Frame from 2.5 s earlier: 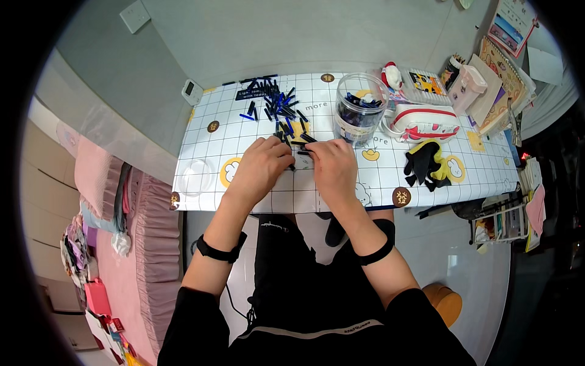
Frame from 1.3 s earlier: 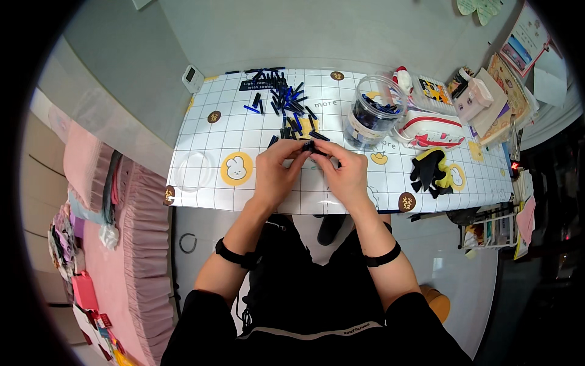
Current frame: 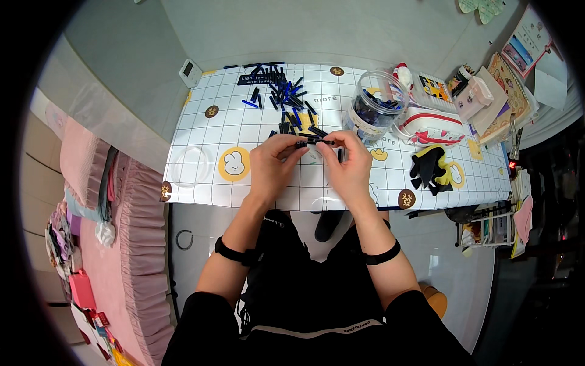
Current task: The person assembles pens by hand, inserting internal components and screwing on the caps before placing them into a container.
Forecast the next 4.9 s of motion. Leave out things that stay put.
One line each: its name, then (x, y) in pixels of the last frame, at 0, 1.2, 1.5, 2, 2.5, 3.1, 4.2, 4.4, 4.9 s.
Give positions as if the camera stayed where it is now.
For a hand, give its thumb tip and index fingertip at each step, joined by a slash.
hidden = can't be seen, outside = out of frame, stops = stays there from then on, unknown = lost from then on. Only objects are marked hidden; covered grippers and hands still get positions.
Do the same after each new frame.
bunch of dark ink cartridges: (314, 142) (309, 146) (308, 147) (310, 150) (309, 150) (342, 129) hidden hidden hidden
bunch of dark ink cartridges: hidden hidden hidden hidden hidden hidden (332, 171) (334, 169) (316, 142)
left hand: (320, 147)/(319, 137) (320, 151)/(319, 136) (322, 153)/(322, 135) (323, 155)/(323, 141) (321, 155)/(320, 144) (352, 136)/(355, 121) (283, 155)/(282, 146) (294, 161)/(291, 151) (312, 152)/(306, 145)
right hand: (338, 141)/(345, 135) (333, 148)/(336, 139) (333, 149)/(336, 138) (333, 151)/(336, 139) (331, 154)/(331, 142) (370, 137)/(373, 125) (361, 173)/(351, 163) (358, 171)/(356, 165) (340, 144)/(338, 138)

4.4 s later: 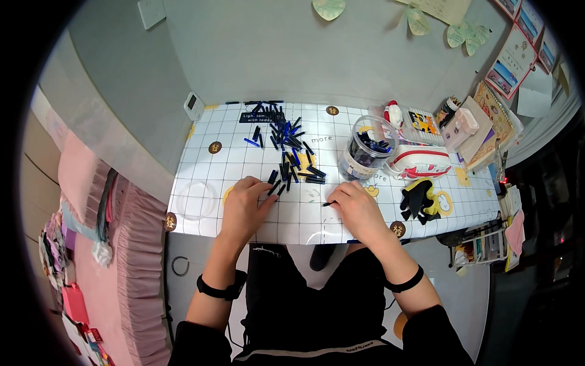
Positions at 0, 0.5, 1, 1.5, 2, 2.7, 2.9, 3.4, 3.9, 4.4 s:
bunch of dark ink cartridges: (327, 203) (311, 178) (300, 181) (318, 166) (312, 181) stops
left hand: (289, 195)/(286, 186) (306, 187)/(301, 180) (300, 193)/(294, 186) (288, 194)/(287, 190) (322, 186)/(320, 179) (320, 188)/(318, 178) (321, 187)/(321, 176) stops
right hand: (350, 205)/(349, 199) (333, 179)/(332, 174) (323, 177)/(316, 174) (335, 170)/(336, 160) (334, 183)/(338, 174) (330, 186)/(330, 177) stops

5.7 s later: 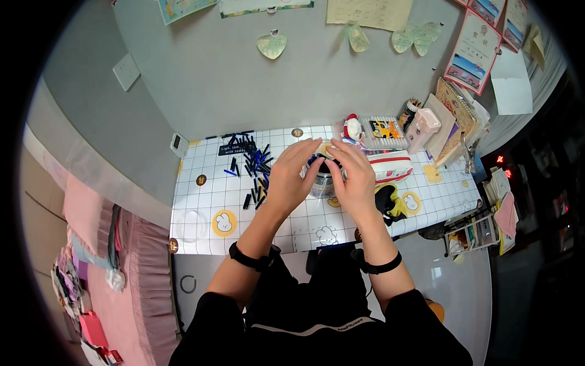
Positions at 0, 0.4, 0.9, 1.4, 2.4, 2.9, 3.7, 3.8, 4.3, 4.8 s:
bunch of dark ink cartridges: hidden hidden (281, 217) (287, 209) (288, 205) (285, 208) (294, 190) (303, 195) (294, 208) (290, 204)
left hand: (333, 160)/(335, 142) (266, 190)/(264, 181) (282, 208)/(277, 204) (284, 210)/(275, 214) (283, 209)/(281, 208) (291, 208)/(282, 203) (282, 210)/(277, 207) (288, 211)/(283, 207) (305, 211)/(301, 204) (300, 208)/(295, 200)
right hand: (348, 160)/(349, 150) (309, 200)/(306, 191) (299, 215)/(296, 210) (302, 208)/(298, 200) (304, 202)/(298, 195) (307, 202)/(297, 196) (311, 189)/(311, 182) (319, 194)/(320, 188) (313, 209)/(314, 201) (312, 202)/(312, 196)

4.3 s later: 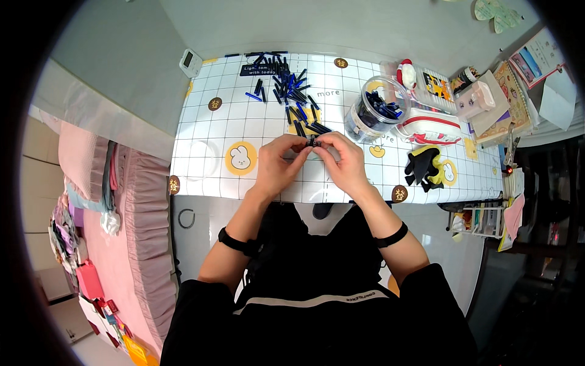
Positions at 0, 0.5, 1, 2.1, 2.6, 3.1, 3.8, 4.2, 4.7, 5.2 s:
bunch of dark ink cartridges: (313, 143) (309, 138) (306, 131) (306, 133) (307, 135) (302, 135) hidden hidden hidden hidden
bunch of dark ink cartridges: hidden hidden hidden hidden hidden hidden hidden hidden (312, 119) (319, 131)
left hand: (325, 147)/(322, 140) (319, 143)/(315, 134) (316, 139)/(313, 130) (317, 139)/(318, 128) (318, 141)/(318, 129) (314, 140)/(317, 131) (383, 81)/(390, 75) (325, 93)/(326, 86) (313, 131)/(314, 115) (314, 134)/(313, 124)
right hand: (334, 147)/(338, 138) (336, 139)/(337, 132) (330, 136)/(333, 129) (329, 141)/(325, 122) (329, 140)/(325, 123) (329, 137)/(328, 131) (399, 83)/(400, 73) (382, 110)/(384, 103) (335, 131)/(335, 118) (339, 134)/(341, 125)

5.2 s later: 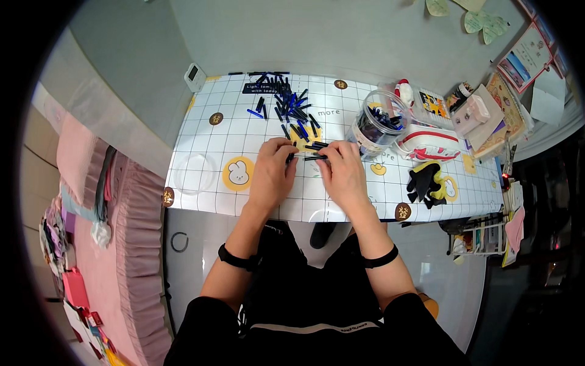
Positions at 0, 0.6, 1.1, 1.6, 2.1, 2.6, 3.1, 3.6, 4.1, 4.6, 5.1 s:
bunch of dark ink cartridges: (318, 156) (314, 157) (304, 156) (296, 153) (296, 149) (292, 153) (296, 152) (301, 147) (309, 149) (312, 143) (310, 148)
left hand: (313, 159)/(312, 149) (301, 156)/(300, 145) (286, 161)/(288, 155) (282, 151)/(288, 146) (285, 142)/(292, 132) (289, 144)/(289, 139) (296, 149)/(291, 138) (299, 158)/(292, 152) (299, 150)/(296, 146) (319, 146)/(316, 142) (322, 154)/(321, 146)
right hand: (338, 159)/(340, 150) (334, 159)/(336, 152) (327, 160)/(327, 150) (319, 158)/(319, 151) (316, 158)/(316, 149) (313, 157)/(312, 150) (315, 159)/(315, 149) (324, 152)/(322, 142) (332, 151)/(330, 143) (341, 149)/(339, 142) (335, 153)/(336, 143)

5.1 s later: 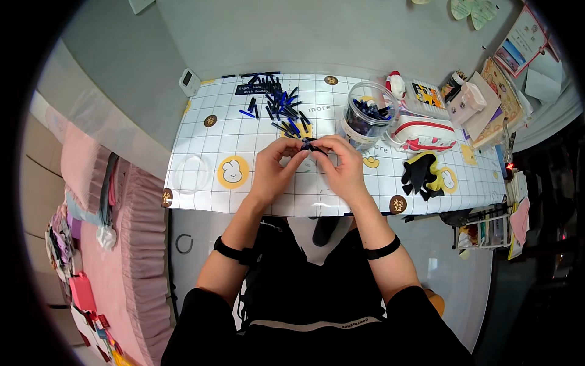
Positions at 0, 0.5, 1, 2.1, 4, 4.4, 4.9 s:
bunch of dark ink cartridges: (308, 146) (310, 152) (308, 153) (322, 145) hidden hidden hidden
dark ink cartridge: hidden hidden hidden hidden (311, 163) (294, 172) (298, 168)
left hand: (320, 152)/(319, 144) (321, 155)/(319, 148) (321, 156)/(322, 145) (336, 146)/(339, 135) (299, 172)/(299, 167) (302, 161)/(299, 157) (308, 167)/(299, 158)
right hand: (333, 150)/(334, 141) (330, 156)/(333, 144) (331, 155)/(330, 143) (344, 149)/(347, 138) (329, 164)/(327, 151) (314, 161)/(315, 153) (335, 146)/(331, 137)

